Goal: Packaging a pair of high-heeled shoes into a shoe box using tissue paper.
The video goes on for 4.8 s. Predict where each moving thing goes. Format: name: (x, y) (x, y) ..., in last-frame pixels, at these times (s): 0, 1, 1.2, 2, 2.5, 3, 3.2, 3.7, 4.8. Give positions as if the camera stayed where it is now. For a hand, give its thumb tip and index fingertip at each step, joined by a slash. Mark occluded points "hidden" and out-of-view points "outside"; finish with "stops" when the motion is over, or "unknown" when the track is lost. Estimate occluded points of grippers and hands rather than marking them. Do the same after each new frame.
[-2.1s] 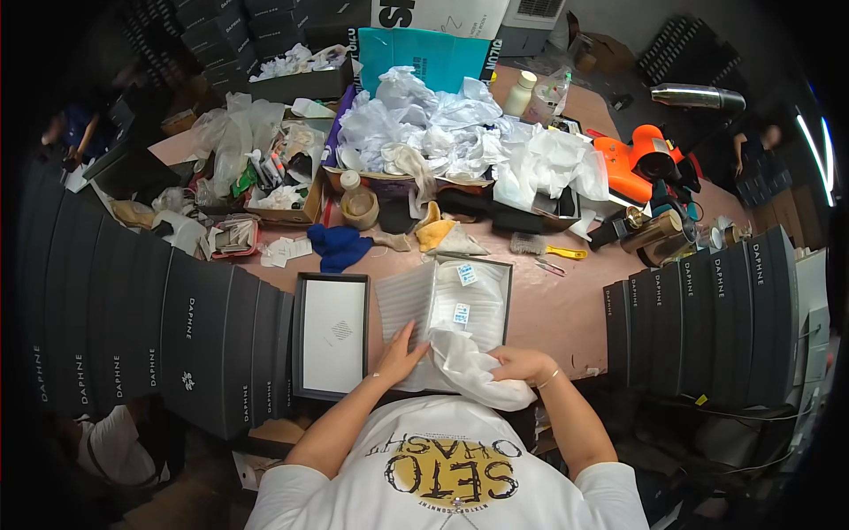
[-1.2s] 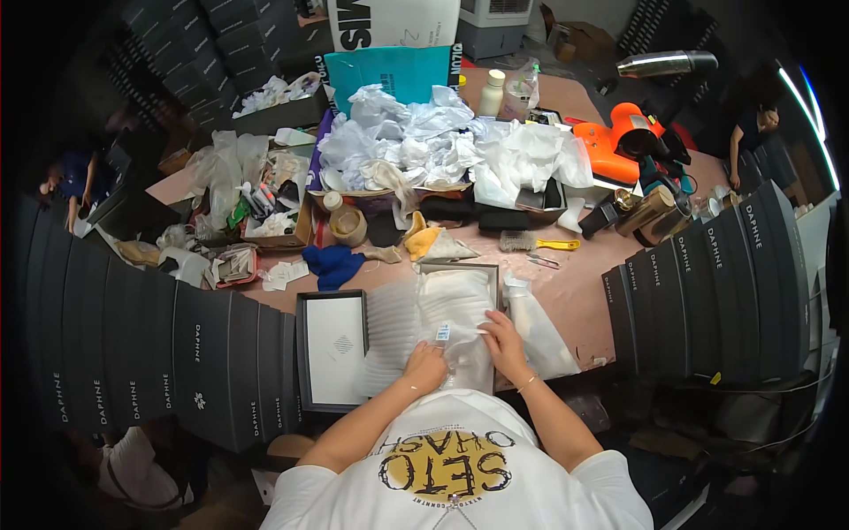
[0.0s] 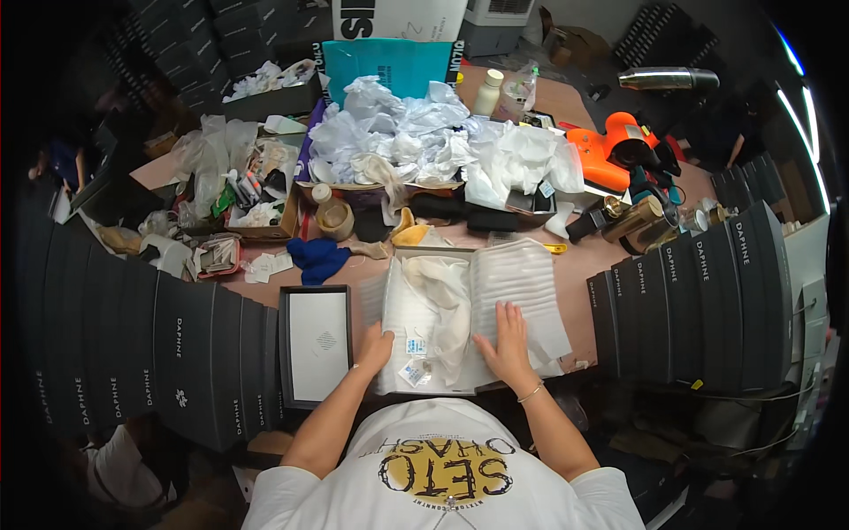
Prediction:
cream high-heeled shoe: (448, 315) (438, 303) (405, 323) (465, 309) (391, 366) (389, 370) (361, 363) (393, 356) (377, 375)
white tissue shoe bag: (443, 307) (431, 297) (396, 308) (308, 239) (378, 311) stops
white ribbed foam sheet: (494, 307) (426, 290) stops
crumpled white paper wad: hidden hidden hidden hidden (400, 345) (374, 352) (407, 287) stops
white toe insert: hidden hidden hidden hidden hidden hidden (343, 339) (380, 332) (411, 286)
left hand: (392, 332)/(388, 326) (387, 313)/(409, 314) (378, 302)/(402, 298) (276, 260)/(300, 230) (397, 360)/(415, 356) (385, 372)/(375, 350) (361, 363)/(361, 349) (355, 339)/(388, 330) (338, 311)/(354, 311)
right hand: (476, 336)/(496, 302) (431, 273)/(429, 271) (460, 273)/(457, 262) (481, 359)/(485, 329) (449, 355)/(422, 336) (390, 359)/(386, 342) (424, 316)/(422, 306) (393, 346)/(392, 339) (337, 367)/(349, 357)

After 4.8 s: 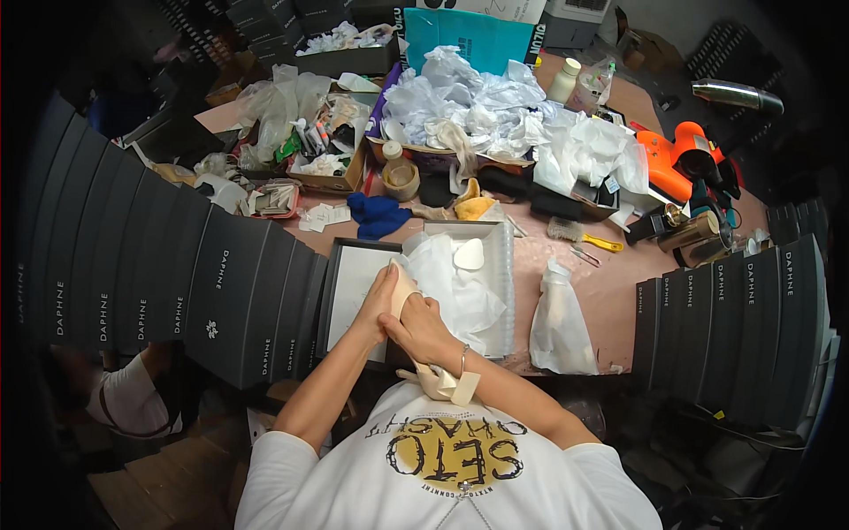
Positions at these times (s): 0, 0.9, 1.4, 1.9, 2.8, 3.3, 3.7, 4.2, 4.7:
cream high-heeled shoe: (419, 337) (441, 340) (449, 337) (441, 337) (445, 338) (456, 335) (464, 332) (459, 284) (463, 274)
cream high-heeled shoe: (561, 321) (561, 321) (561, 321) (561, 321) (561, 321) (561, 321) (561, 321) (530, 298) (436, 269)
white tissue shoe bag: (561, 321) (561, 321) (561, 321) (561, 321) (561, 321) (561, 321) (561, 321) (531, 297) (436, 269)
crumpled white paper wad: (464, 276) (464, 276) (464, 276) (464, 276) (460, 246) (451, 307) (479, 304) hidden hidden
white toe insert: (468, 254) (464, 252) (457, 270) (428, 307) (421, 303) (445, 299) (482, 296) hidden hidden
left hand: (391, 267)/(407, 271) (395, 293)/(434, 292) (413, 305)/(437, 307) (429, 315)/(440, 311) (416, 313)/(439, 316) (441, 309)/(457, 313) (462, 300)/(486, 313) (501, 338)/(492, 302) (392, 293)/(414, 289)
right hand: (381, 322)/(394, 315) (475, 255)/(475, 249) (471, 285)/(471, 278) (484, 267)/(485, 254) (457, 250)/(465, 244) (457, 322)/(457, 301) (468, 314)/(497, 268) (521, 308)/(522, 311) (390, 362)/(386, 352)

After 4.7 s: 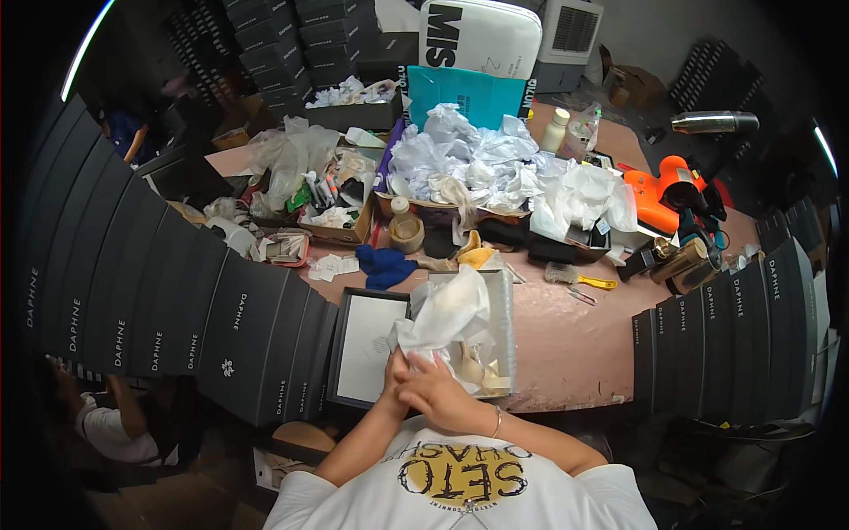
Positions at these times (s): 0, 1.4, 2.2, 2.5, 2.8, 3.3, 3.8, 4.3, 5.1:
cream high-heeled shoe: (446, 315) (482, 302) (446, 374) (449, 364) (453, 366) (452, 366) (441, 366) (454, 371) (465, 376)
white tissue shoe bag: (446, 315) (339, 313) (371, 294) stops
crumpled white paper wad: hidden hidden (433, 355) (445, 346) (448, 359) (482, 326) stops
white toe insert: hidden hidden hidden hidden hidden (441, 353) (480, 310) (483, 290) (483, 290)
left hand: (403, 339)/(424, 335) (285, 326)/(292, 308) (412, 349)/(448, 349) (412, 337)/(442, 340) (423, 343)/(444, 346) (414, 339)/(445, 341) (403, 341)/(433, 342) (419, 330)/(440, 333) (440, 319)/(451, 319)
right hand: (405, 401)/(401, 392) (497, 334)/(510, 318) (439, 358)/(438, 345) (448, 363)/(446, 339) (443, 369)/(448, 345) (463, 352)/(463, 342) (479, 344)/(484, 336) (418, 345)/(429, 346) (439, 344)/(441, 343)

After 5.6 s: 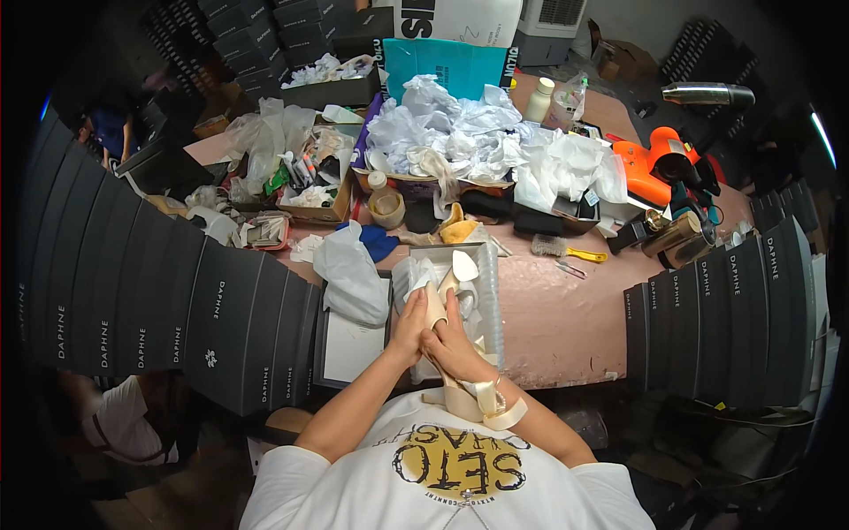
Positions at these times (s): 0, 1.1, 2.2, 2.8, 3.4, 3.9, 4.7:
cream high-heeled shoe: (455, 294) (455, 294) (455, 294) (455, 294) (455, 294) (453, 306) (455, 313)
cream high-heeled shoe: (448, 355) (435, 340) (443, 350) (438, 337) (464, 349) (529, 326) (540, 324)
crumpled white paper wad: (467, 302) (467, 302) hidden (443, 330) (465, 330) (532, 318) (546, 299)
white toe insert: (464, 265) (433, 331) hidden (433, 317) (466, 322) (534, 312) (547, 292)
left hand: (419, 292)/(435, 289) (430, 330)/(431, 323) (425, 337)/(436, 332) (431, 328)/(430, 324) (449, 328)/(477, 344) (448, 332)/(459, 321) (450, 338)/(469, 322)
right hand: (423, 332)/(423, 317) (446, 337)/(445, 328) (426, 333)/(416, 303) (449, 344)/(450, 325) (469, 327)/(482, 307) (538, 322)/(549, 311) (525, 340)/(525, 325)

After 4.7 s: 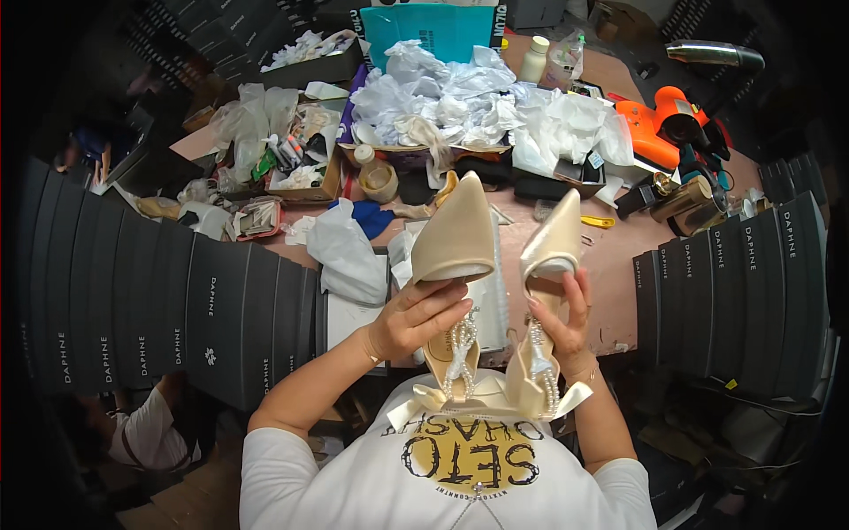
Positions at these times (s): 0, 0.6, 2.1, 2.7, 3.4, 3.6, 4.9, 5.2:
cream high-heeled shoe: (451, 291) (423, 297) (439, 316) (439, 283) (490, 309) (433, 321) (451, 286) (383, 256)
cream high-heeled shoe: (544, 302) (486, 306) (487, 296) (544, 282) stops
white tissue shoe bag: (346, 254) (346, 254) (346, 254) (346, 254) (361, 208) (405, 257) (448, 285) (376, 246)
crumpled white paper wad: (454, 276) (426, 280) hidden hidden hidden hidden hidden hidden
white toe insert: (454, 269) (425, 270) hidden hidden hidden hidden hidden hidden
crumpled white paper wad: (550, 273) (489, 284) hidden hidden hidden hidden hidden hidden
white toe insert: (550, 265) (490, 275) hidden hidden hidden hidden hidden hidden
left hand: (447, 319)/(465, 302) (429, 332)/(438, 306) (426, 284)/(455, 290) (431, 324)/(428, 312) (378, 240)/(372, 247) (372, 269)/(360, 278) (413, 311)/(426, 294) (403, 305)/(374, 275)
right hand: (529, 317)/(528, 302) (482, 333)/(474, 317) (504, 272)/(471, 279) (532, 273)/(541, 259) (554, 358)/(501, 318) (488, 340)/(452, 315) (412, 330)/(409, 293) (494, 329)/(467, 303)

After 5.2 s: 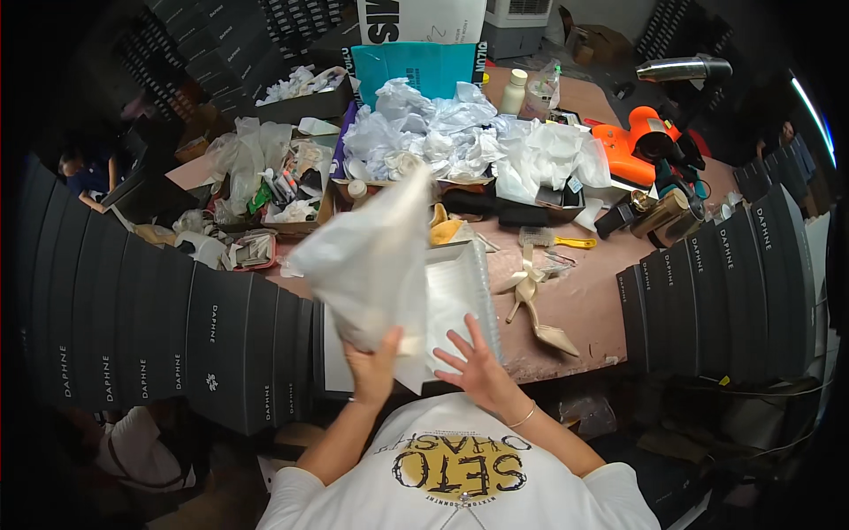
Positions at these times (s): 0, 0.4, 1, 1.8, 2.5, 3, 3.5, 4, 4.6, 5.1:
cream high-heeled shoe: (378, 285) (548, 326) (449, 342) (449, 342) (449, 342) (449, 342) (449, 342) (449, 342) (441, 318) hidden
cream high-heeled shoe: (539, 315) (539, 315) (534, 304) (543, 318) (516, 363) (496, 323) (499, 296) (579, 310) (547, 295) (555, 289)
white tissue shoe bag: (371, 276) (548, 326) (442, 341) (442, 341) (442, 341) (442, 341) (442, 341) (442, 341) (440, 318) hidden
white tissue shoe bag: hidden (429, 319) (386, 268) (432, 274) (427, 274) (427, 261) (498, 286) (579, 310) (547, 295) (555, 289)
white ribbed foam sheet: (454, 298) (454, 298) (454, 298) (454, 298) (454, 298) (454, 298) (454, 298) (454, 298) (380, 320) (454, 308)
left hand: (399, 330)/(369, 303) (405, 298)/(403, 293) (360, 284)/(361, 294) (415, 328)/(423, 318) (415, 315)/(412, 310) (409, 292)/(408, 282) (527, 350)/(538, 335) (484, 398)/(484, 387) (421, 372)/(414, 380) (458, 345)/(450, 310)
right hand: (485, 347)/(458, 326) (554, 336)/(546, 319) (526, 318)/(537, 300) (567, 363)/(587, 331) (586, 396)/(553, 374) (544, 318)/(510, 313) (517, 341)/(508, 334) (555, 335)/(551, 321) (446, 349)/(452, 340) (530, 300)/(529, 293)

